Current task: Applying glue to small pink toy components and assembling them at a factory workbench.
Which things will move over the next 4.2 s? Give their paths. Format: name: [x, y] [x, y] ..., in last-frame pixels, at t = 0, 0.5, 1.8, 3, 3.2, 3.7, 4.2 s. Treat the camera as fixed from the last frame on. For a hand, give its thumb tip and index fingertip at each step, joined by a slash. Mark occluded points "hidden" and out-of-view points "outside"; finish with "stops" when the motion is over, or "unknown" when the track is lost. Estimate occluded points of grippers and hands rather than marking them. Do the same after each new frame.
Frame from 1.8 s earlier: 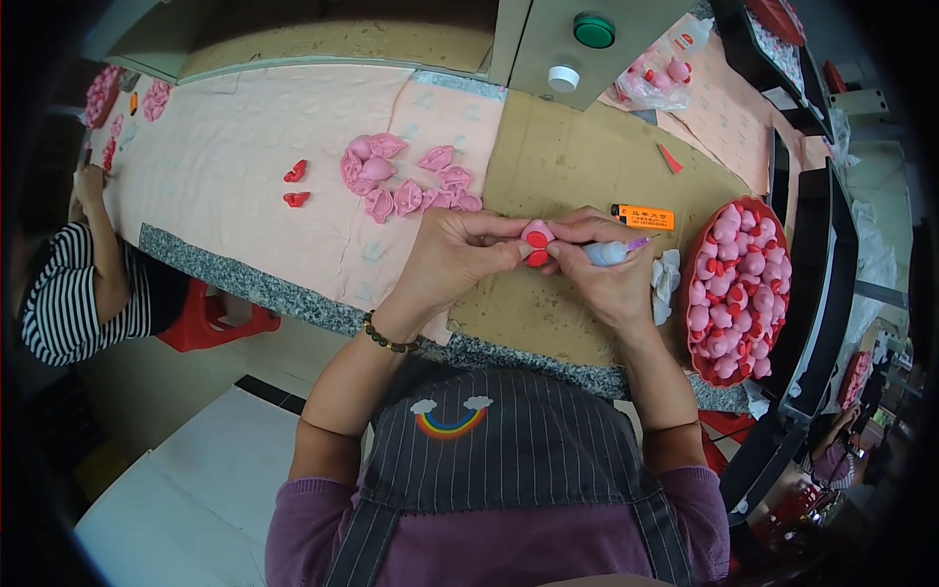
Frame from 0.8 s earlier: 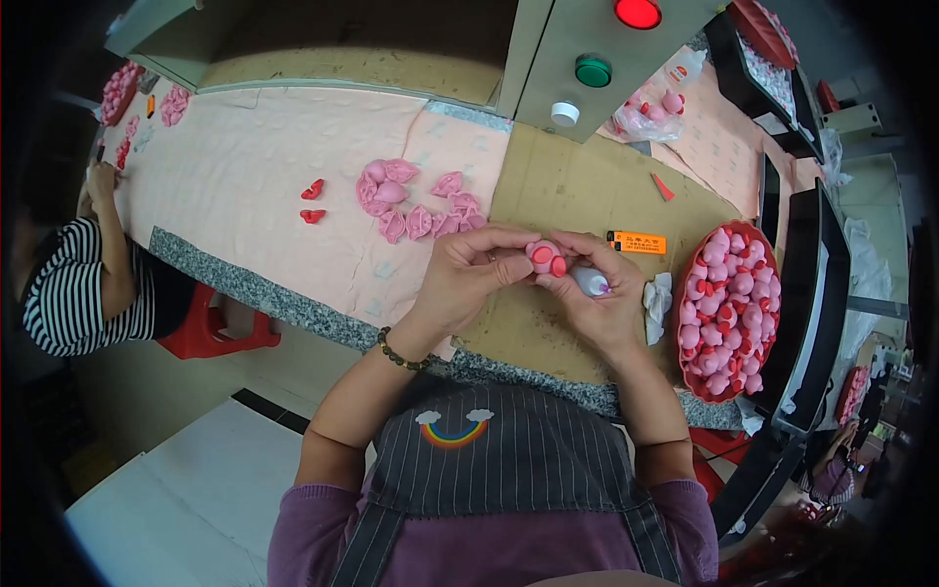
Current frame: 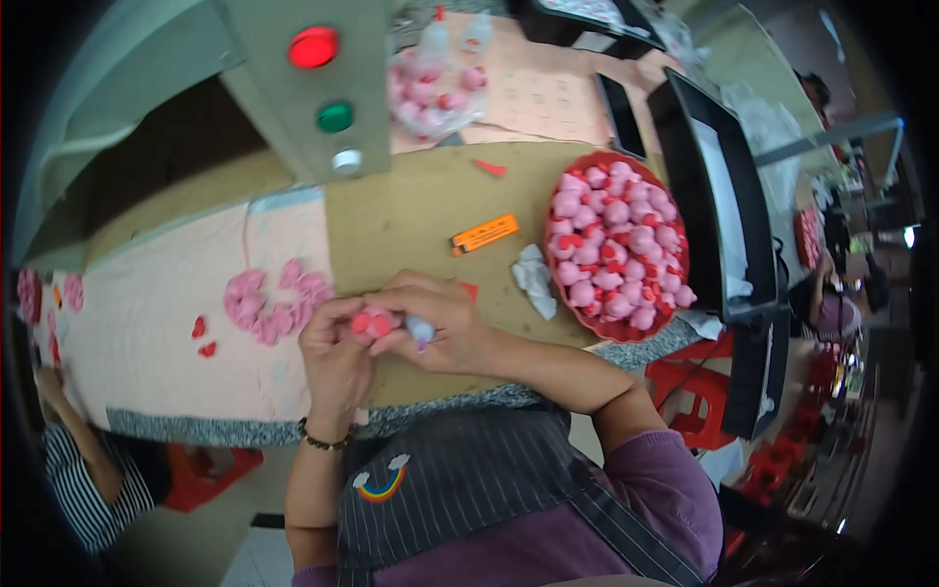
small glue bottle with purple nozzle: [420, 330] [413, 336] [403, 303] [453, 293] [433, 295] [435, 277] [422, 283]
assembled pink toy with red feet: [376, 323] [369, 324] [357, 316] [396, 322] [369, 314] hidden hidden
left hand: [375, 331]/[365, 309] [361, 333]/[358, 313] [346, 327]/[343, 293] [389, 334]/[390, 304] [371, 329]/[365, 298] [600, 295]/[604, 269] [218, 335]/[212, 328]
right hand: [378, 346]/[374, 300] [378, 343]/[379, 300] [384, 317]/[374, 300] [406, 317]/[399, 311] [397, 294]/[387, 288] [423, 291]/[399, 261] [396, 299]/[388, 282]

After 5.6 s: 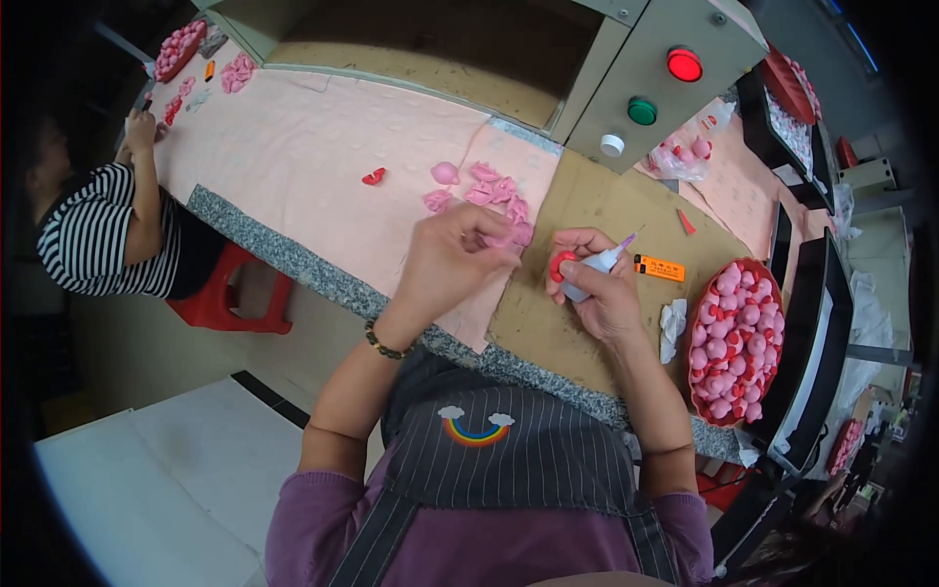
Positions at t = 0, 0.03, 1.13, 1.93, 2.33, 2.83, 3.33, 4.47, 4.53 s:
small glue bottle with purple nozzle: [593, 270] [594, 271] [637, 282] [629, 278] [628, 279] [633, 277] [627, 285] [630, 297] [631, 296]
red toy feet piece: [559, 264] [562, 267] [593, 258] [594, 267] [593, 267] [595, 268] [577, 265] stops
pink toy shell half: [509, 238] [516, 240] [571, 263] [583, 255] [583, 258] [591, 258] [593, 265] [595, 274] [596, 275]
left hand: [495, 239]/[491, 222] [515, 250]/[511, 233] [577, 263]/[585, 246] [578, 260]/[587, 244] [574, 262]/[585, 247] [579, 266]/[590, 251] [578, 272]/[589, 250] [575, 274]/[580, 266] [579, 276]/[583, 265]
right hand: [567, 267]/[560, 248] [568, 269]/[562, 251] [597, 267]/[608, 253] [582, 276]/[599, 264] [583, 273]/[602, 264] [587, 271]/[605, 268] [600, 269]/[600, 253] [598, 281]/[596, 265] [597, 281]/[596, 266]

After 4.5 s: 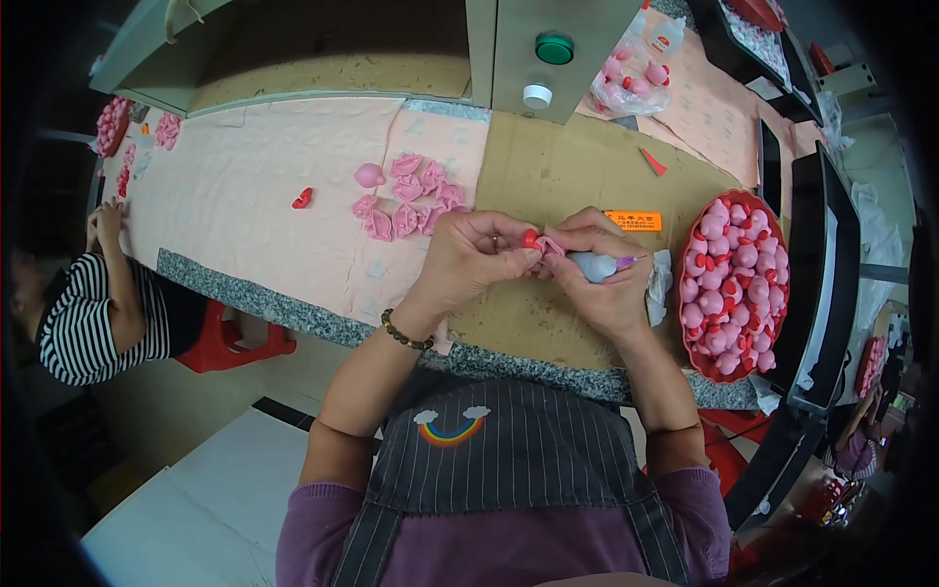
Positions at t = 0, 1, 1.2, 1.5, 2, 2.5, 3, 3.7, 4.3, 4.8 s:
small glue bottle with purple nozzle: [596, 266] [587, 244] [589, 233] [588, 249] [585, 273] [572, 276] [572, 277] [573, 279] [571, 280] [580, 278]
red toy feet piece: [530, 239] [475, 241] [476, 248] [483, 247] [486, 259] [490, 263] hidden hidden [491, 265] [493, 266]
pink toy shell half: [550, 249] [498, 250] [498, 253] [499, 248] [502, 257] [505, 265] hidden hidden [509, 266] [509, 266]
left hand: [530, 254]/[534, 240] [482, 253]/[494, 236] [481, 260]/[492, 225] [481, 261]/[492, 227] [484, 264]/[498, 240] [489, 273]/[502, 247] unknown
right hand: [552, 256]/[547, 240] [556, 260]/[557, 216] [565, 255]/[567, 221] [571, 271]/[584, 235] [560, 289]/[585, 261] [549, 291]/[571, 262] [549, 293]/[573, 263] [546, 295]/[572, 265] [545, 294]/[571, 267] [553, 293]/[581, 264]

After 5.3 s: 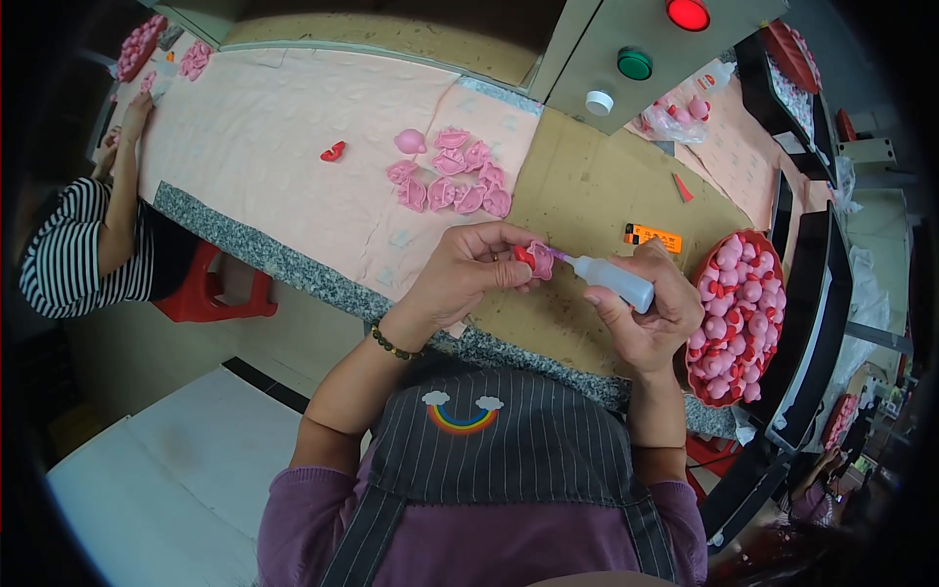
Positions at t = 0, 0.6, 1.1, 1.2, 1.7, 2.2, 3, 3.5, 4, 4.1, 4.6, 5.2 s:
pink toy shell half: [539, 258] [538, 257] [533, 246] [533, 246] [531, 239] [531, 241] [531, 242] [531, 241] [530, 239] [530, 238] [530, 240] [536, 248]

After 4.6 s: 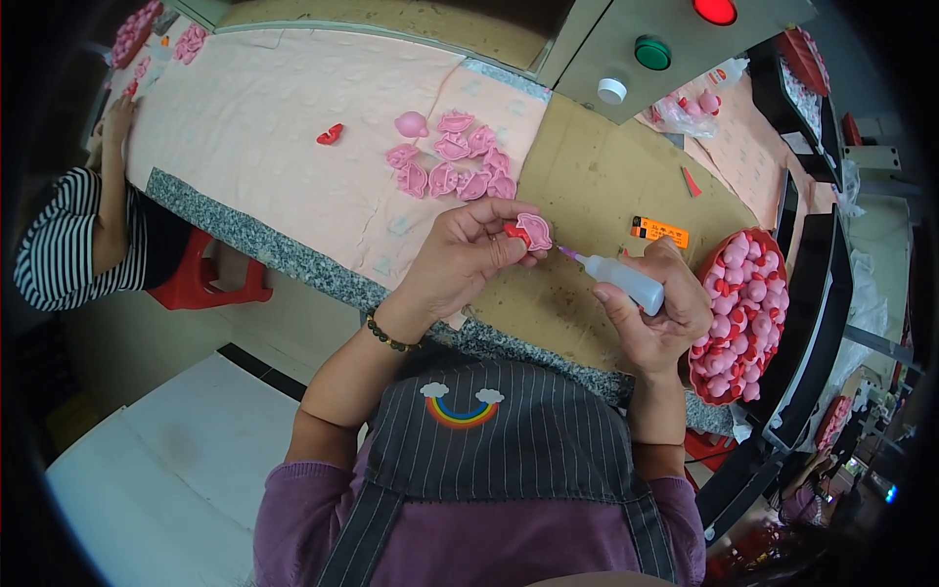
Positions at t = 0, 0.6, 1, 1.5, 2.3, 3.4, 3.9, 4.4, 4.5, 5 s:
small glue bottle with purple nozzle: [624, 280] [628, 286] [618, 282] [623, 290] [614, 289] [542, 182] [590, 295] [592, 300] [604, 301] [614, 308]
red toy feet piece: [516, 233] [525, 243] [528, 250] [526, 246] [527, 249] [455, 221] [503, 241] [516, 245] [522, 246] [548, 267]
pink toy shell half: [536, 230] [541, 239] [545, 246] [543, 240] [542, 241] [468, 212] [519, 231] [530, 239] [538, 242] [556, 257]
pink toy shell half: [502, 189] [502, 189] [502, 189] [502, 189] [502, 189] [503, 187] [549, 261] [559, 272] [568, 273] [574, 269]
left hand: [519, 242]/[535, 208] [526, 258]/[540, 216] [532, 269]/[547, 227] [529, 262]/[544, 220] [530, 265]/[543, 221] [460, 228]/[465, 194] [510, 247]/[519, 214] [516, 251]/[532, 223] [520, 251]/[540, 223] [542, 272]/[558, 240]
right hand: [596, 285]/[626, 268] [599, 292]/[627, 272] [590, 291]/[619, 271] [593, 300]/[624, 275] [590, 297]/[614, 276] [517, 184]/[526, 179] [556, 270]/[556, 260] [559, 281]/[570, 262] [565, 287]/[577, 265] [572, 286]/[585, 265]

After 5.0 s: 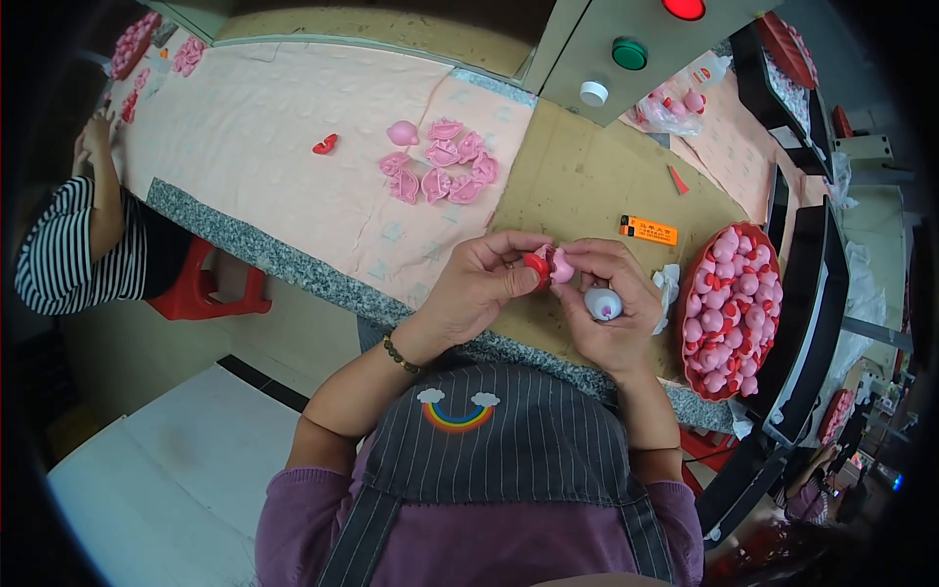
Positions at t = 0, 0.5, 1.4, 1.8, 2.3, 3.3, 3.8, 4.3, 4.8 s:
small glue bottle with purple nozzle: [603, 304] [601, 309] [594, 305] [601, 318] [601, 324] [601, 317] [616, 312] [618, 287] [606, 279]
red toy feet piece: [537, 267] [541, 269] [549, 283] [549, 295] [553, 304] [554, 296] [554, 280] [550, 283] [545, 284]
pink toy shell half: [544, 257] [546, 259] [551, 270] [547, 285] [545, 304] [546, 298] [552, 269] [548, 270] [542, 270]
pink toy shell half: [560, 266] [560, 266] [563, 273] [564, 287] [559, 295] [560, 287] [564, 270] [559, 266] [556, 267]
left hand: [530, 272]/[546, 240] [535, 280]/[549, 243] [548, 295]/[553, 257] [546, 306]/[553, 271] [547, 307]/[554, 283] [548, 295]/[552, 281] [542, 278]/[545, 261] [540, 279]/[546, 257] [530, 283]/[545, 261]
right hand: [561, 284]/[573, 263] [562, 284]/[574, 265] [558, 287]/[566, 261] [547, 309]/[570, 275] [544, 316]/[566, 287] [543, 310]/[568, 286] [566, 303]/[581, 277] [570, 281]/[573, 270] [562, 282]/[563, 274]

